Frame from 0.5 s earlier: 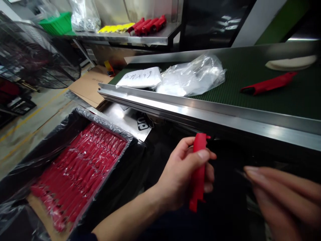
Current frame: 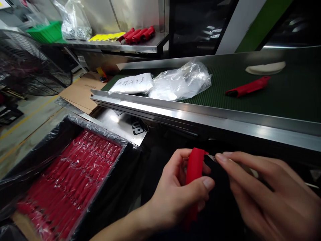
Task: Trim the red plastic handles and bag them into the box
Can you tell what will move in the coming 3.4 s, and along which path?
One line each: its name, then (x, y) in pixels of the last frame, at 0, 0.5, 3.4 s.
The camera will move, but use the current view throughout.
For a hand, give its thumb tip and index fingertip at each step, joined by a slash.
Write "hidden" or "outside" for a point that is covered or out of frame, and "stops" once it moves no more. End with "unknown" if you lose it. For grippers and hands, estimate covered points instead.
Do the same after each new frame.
red plastic handle: (194, 182) (194, 191) (213, 183)
small trimming knife: (236, 166) hidden (285, 169)
left hand: (216, 180)/(202, 161) (211, 185)/(209, 169) (206, 161)/(226, 157)

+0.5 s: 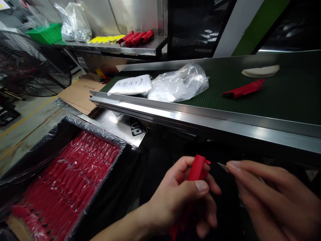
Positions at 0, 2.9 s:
red plastic handle: (191, 191) (210, 183)
left hand: (207, 185)/(206, 169) (203, 161)/(222, 157)

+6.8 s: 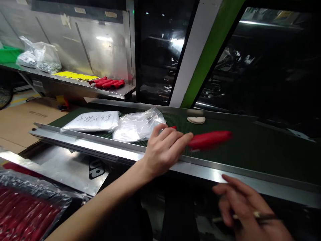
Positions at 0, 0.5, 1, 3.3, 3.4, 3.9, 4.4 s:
red plastic handle: (208, 139) (181, 218) outside outside outside outside outside
small trimming knife: (246, 217) outside (179, 226) hidden outside outside outside
left hand: (181, 145)/(192, 137) (149, 193)/(155, 181) (157, 237)/(158, 232) (143, 210)/(153, 218) (150, 222)/(160, 234) outside outside
right hand: (233, 193)/(224, 174) outside/(185, 215) (179, 238)/(170, 218) unknown

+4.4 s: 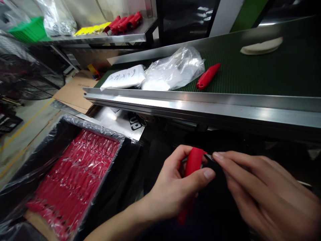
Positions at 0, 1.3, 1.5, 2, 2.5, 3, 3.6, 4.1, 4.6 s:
red plastic handle: (191, 183) (186, 198) (185, 201) (189, 202) (186, 207) (177, 156) (162, 149) (152, 157) (156, 155)
small trimming knife: (233, 165) (228, 159) (222, 165) (244, 168) (232, 153) (199, 186) hidden hidden hidden
left hand: (219, 171)/(205, 160) (202, 169)/(215, 173) (191, 160)/(217, 173) (199, 163)/(234, 209) (190, 167)/(213, 183) (171, 130)/(186, 130) (159, 127)/(168, 126) (151, 138)/(157, 139) (154, 143)/(161, 146)
right hand: (232, 179)/(217, 158) (236, 174)/(227, 158) (233, 179)/(222, 166) (229, 178)/(211, 165) (242, 170)/(234, 154) (216, 194)/(201, 188) unknown

